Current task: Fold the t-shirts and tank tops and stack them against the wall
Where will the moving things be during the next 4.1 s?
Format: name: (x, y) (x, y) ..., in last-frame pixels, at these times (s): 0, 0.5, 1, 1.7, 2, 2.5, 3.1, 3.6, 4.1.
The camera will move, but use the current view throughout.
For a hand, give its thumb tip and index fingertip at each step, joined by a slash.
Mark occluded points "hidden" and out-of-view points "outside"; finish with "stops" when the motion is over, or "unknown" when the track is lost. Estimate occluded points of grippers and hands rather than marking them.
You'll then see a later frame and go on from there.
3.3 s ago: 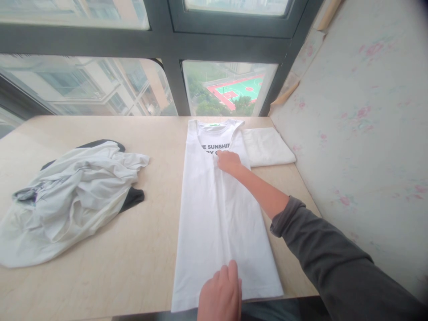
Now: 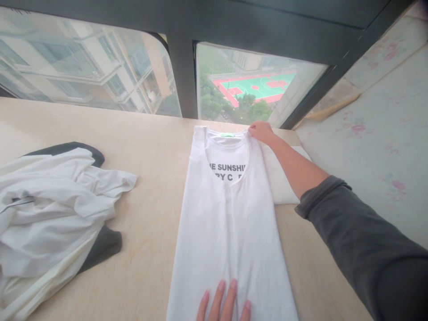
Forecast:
white tank top with black lettering: (227, 223) (229, 231) (230, 242) (230, 248) (232, 268) (232, 268) (238, 286) (237, 287) (241, 287)
right hand: (251, 131)/(250, 133) (240, 155)/(236, 155) (236, 185)/(231, 188) (233, 181)/(229, 182) (248, 216)/(237, 203) outside outside outside outside

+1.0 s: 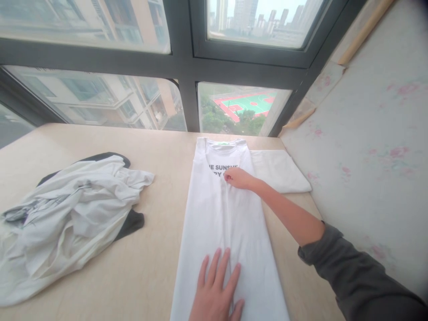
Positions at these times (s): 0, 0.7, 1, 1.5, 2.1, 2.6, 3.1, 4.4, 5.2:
white tank top with black lettering: (226, 225) (226, 230) (227, 242) (227, 242) (229, 249) (229, 249) (231, 246) outside (218, 223)
left hand: (245, 297)/(241, 266) (238, 297)/(241, 263) (227, 308)/(233, 277) outside outside outside outside outside (180, 203)/(172, 191)
right hand: (230, 180)/(226, 183) (227, 178)/(224, 179) (238, 201)/(229, 191) outside outside outside outside outside (256, 195)/(256, 186)

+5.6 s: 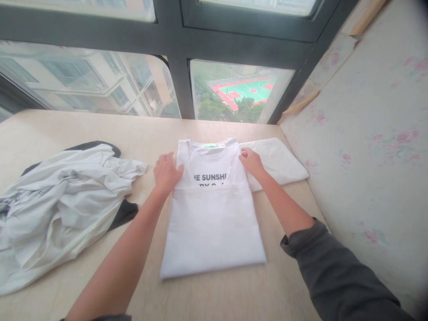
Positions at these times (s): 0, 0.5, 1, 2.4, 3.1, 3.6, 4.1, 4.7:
white tank top with black lettering: (213, 210) (208, 213) (208, 213) (211, 289) (210, 239) (210, 236) (209, 244) (237, 234)
left hand: (181, 165)/(174, 154) (198, 191)/(190, 176) (187, 201)/(183, 186) unknown
right hand: (242, 157)/(241, 151) (245, 156)/(246, 148) (250, 151)/(250, 144) (305, 285)/(297, 272) (230, 209)/(227, 193) (232, 207)/(231, 192) (252, 228)/(251, 225) (280, 218)/(277, 209)

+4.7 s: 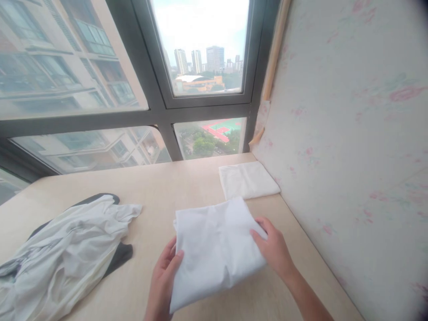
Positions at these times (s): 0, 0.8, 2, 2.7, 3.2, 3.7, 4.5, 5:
white tank top with black lettering: (216, 250) (247, 178) (241, 179) (246, 180) stops
white t-shirt with cartoon print: (70, 239) (70, 239) (70, 239) (70, 239) (70, 239) (70, 239) (70, 239) (93, 238)
left hand: (184, 249)/(178, 237) (225, 200)/(223, 191) (226, 203)/(231, 191) (226, 205)/(232, 192) unknown
right hand: (254, 230)/(252, 224) (262, 200)/(261, 191) (252, 172)/(257, 166) (221, 177)/(222, 170) (198, 230)/(191, 224) (213, 272)/(203, 259) (226, 289)/(214, 276) (226, 289)/(213, 276)

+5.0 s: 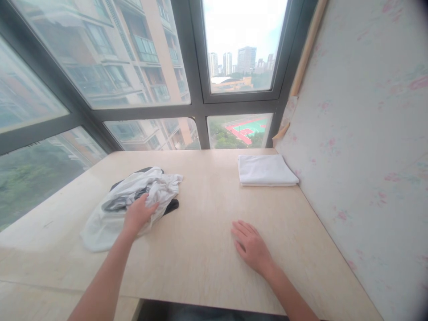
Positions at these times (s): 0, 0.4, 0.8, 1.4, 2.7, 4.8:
white t-shirt with cartoon print: (146, 192) (197, 217) (213, 207) (217, 208) (216, 208) (209, 197)
left hand: (157, 201)/(152, 197) (204, 210)/(207, 198) (218, 213)/(216, 198) (213, 213)/(216, 202) (209, 207)/(213, 203) (184, 176)/(183, 172)
right hand: (239, 242)/(229, 231) (240, 241)/(233, 231) (259, 231)/(257, 220) (242, 231)/(243, 213) (257, 200)/(258, 197) (232, 174)/(231, 165)

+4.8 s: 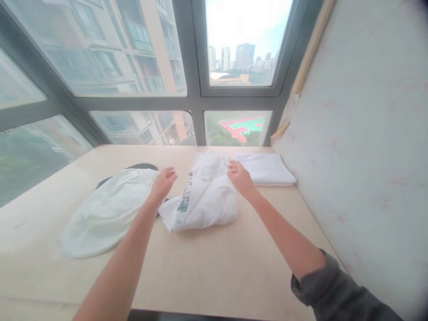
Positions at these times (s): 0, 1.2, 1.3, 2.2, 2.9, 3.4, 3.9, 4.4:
white t-shirt with cartoon print: (204, 196) (242, 241) (243, 239) (238, 236) (239, 241) (217, 213) (209, 195) (209, 187)
left hand: (177, 174)/(176, 170) (177, 227)/(176, 226) (175, 222)/(170, 216) (196, 207)/(199, 200) (180, 191)/(182, 190) unknown
right hand: (230, 174)/(229, 163) (290, 236)/(282, 226) (283, 225)/(276, 217) (230, 217)/(236, 220) (236, 230)/(234, 227) (324, 144)/(326, 105) (235, 125)/(231, 123) (233, 191)/(231, 188)

